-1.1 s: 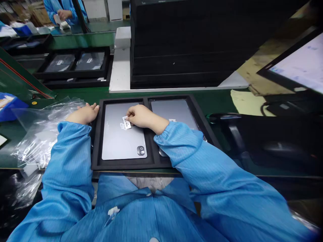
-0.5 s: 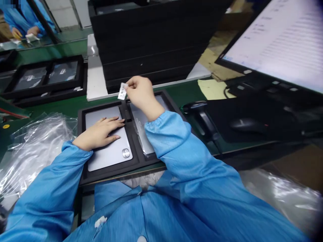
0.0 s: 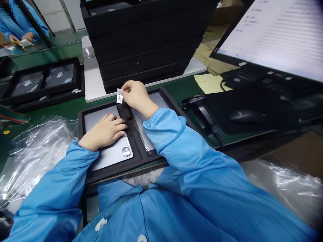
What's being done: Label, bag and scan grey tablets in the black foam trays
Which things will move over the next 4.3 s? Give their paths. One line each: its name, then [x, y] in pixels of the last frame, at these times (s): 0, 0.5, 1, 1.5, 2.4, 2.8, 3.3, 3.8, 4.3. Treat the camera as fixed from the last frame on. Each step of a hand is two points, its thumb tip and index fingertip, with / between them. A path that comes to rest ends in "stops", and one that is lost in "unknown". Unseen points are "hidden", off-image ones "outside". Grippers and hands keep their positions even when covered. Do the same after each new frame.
grey tablet: [107, 140] [104, 134] [107, 141] [111, 138] stops
clear plastic bag: [147, 128] [147, 128] [147, 128] [147, 128] [175, 132] [152, 126] [105, 137] [71, 146] [44, 152]
left hand: [125, 132]/[125, 129] [99, 127]/[108, 122] [118, 131]/[118, 115] [147, 126]/[139, 105] [157, 121]/[155, 120] [133, 119]/[135, 117] unknown
right hand: [120, 91]/[121, 93] [110, 125]/[108, 124] [144, 77]/[143, 80] [169, 89]/[170, 90] [166, 92]/[166, 94] [146, 111]/[153, 111] [150, 117]/[152, 110] stops

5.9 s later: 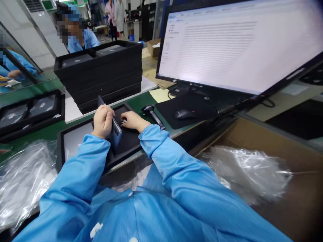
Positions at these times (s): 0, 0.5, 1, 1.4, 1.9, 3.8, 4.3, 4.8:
grey tablet: [77, 141] [77, 141] [77, 141] [77, 141] [62, 183] [94, 124] [85, 129] [84, 127]
grey tablet: [112, 126] [112, 125] [120, 128] [119, 128] [128, 153] [136, 141] [128, 152] [127, 150]
small white barcode label: [128, 119] [124, 128] hidden hidden hidden hidden hidden hidden
black foam tray: [102, 138] [102, 138] [102, 138] [100, 143] [96, 173] [111, 137] [102, 142] [100, 140]
left hand: [109, 113]/[112, 117] [111, 112]/[114, 116] [131, 127]/[129, 117] [124, 166]/[123, 151] [109, 200]/[114, 197] [100, 147]/[104, 141] [93, 152]/[98, 148] [94, 150]/[98, 147]
right hand: [122, 125]/[121, 123] [122, 127]/[119, 123] [130, 104]/[128, 107] [126, 118]/[124, 110] [148, 143]/[146, 134] [144, 159]/[140, 155] [136, 168]/[134, 163] [133, 164]/[135, 165]

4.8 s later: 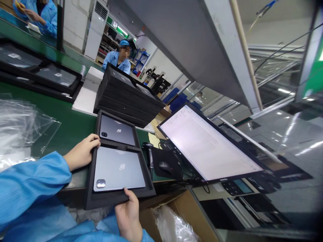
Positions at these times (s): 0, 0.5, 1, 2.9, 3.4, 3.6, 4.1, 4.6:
grey tablet: [118, 130] [119, 130] [119, 128] hidden hidden [104, 99] [111, 106] [108, 108]
grey tablet: [120, 169] [122, 168] [123, 170] hidden [114, 105] [118, 113] [132, 117] [129, 115]
black foam tray: [119, 149] [121, 148] [122, 147] hidden [115, 103] [114, 107] [121, 112] [120, 113]
left hand: [92, 150]/[98, 150] [92, 151]/[98, 151] [89, 151]/[97, 151] [100, 152]/[102, 144] [97, 149]/[99, 142] [98, 150]/[101, 144] [99, 152]/[102, 148] [100, 153]/[103, 149]

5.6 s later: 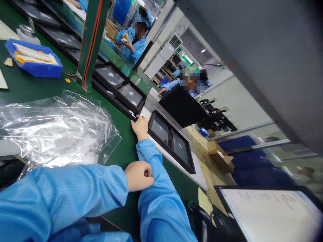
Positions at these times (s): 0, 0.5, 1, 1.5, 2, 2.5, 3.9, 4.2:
black foam tray with bagged tablets: [115, 97] [116, 97] [118, 95] [124, 106] [133, 120] [139, 124] [166, 141] [160, 155]
left hand: [149, 182]/[147, 181] [153, 178]/[150, 178] [153, 181]/[151, 180] [139, 140]/[137, 137] [144, 141]/[143, 142] [130, 129]/[127, 130] unknown
right hand: [132, 121]/[134, 119] [136, 113]/[137, 112] [135, 108]/[136, 108] [137, 125]/[137, 124] [144, 146]/[143, 144] [149, 144]/[159, 141] [185, 179]/[184, 159] [196, 220]/[190, 190]

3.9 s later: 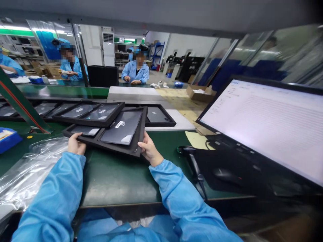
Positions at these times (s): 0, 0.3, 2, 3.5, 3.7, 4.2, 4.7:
black foam tray with bagged tablets: [107, 130] [111, 140] [132, 161] [139, 161] stops
black foam tray with bagged tablets: [90, 112] [90, 112] [90, 112] [90, 112] [90, 112] [78, 106] [77, 104]
right hand: [136, 143]/[138, 130] [151, 164]/[150, 147] [187, 176]/[184, 171] [112, 147]/[110, 147] [114, 145]/[112, 144] stops

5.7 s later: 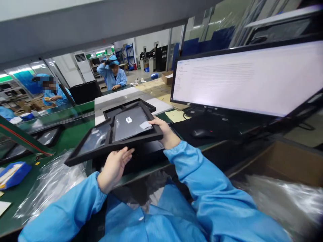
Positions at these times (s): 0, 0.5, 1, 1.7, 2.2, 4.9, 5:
black foam tray with bagged tablets: [114, 134] [123, 140] [126, 142] stops
black foam tray with bagged tablets: [33, 143] [33, 143] [33, 143] [33, 143] [57, 135] [76, 113] [82, 110]
left hand: [129, 148]/[129, 151] [88, 161]/[84, 158] [90, 168]/[92, 163] [73, 141]/[68, 141] [76, 137]/[70, 138] [62, 121]/[63, 116] [67, 118]/[65, 116]
right hand: [147, 124]/[147, 119] [154, 127]/[150, 123] [162, 135]/[157, 127] [161, 133]/[162, 127] [163, 133]/[165, 130] [161, 132]/[162, 129] [160, 131]/[162, 129]

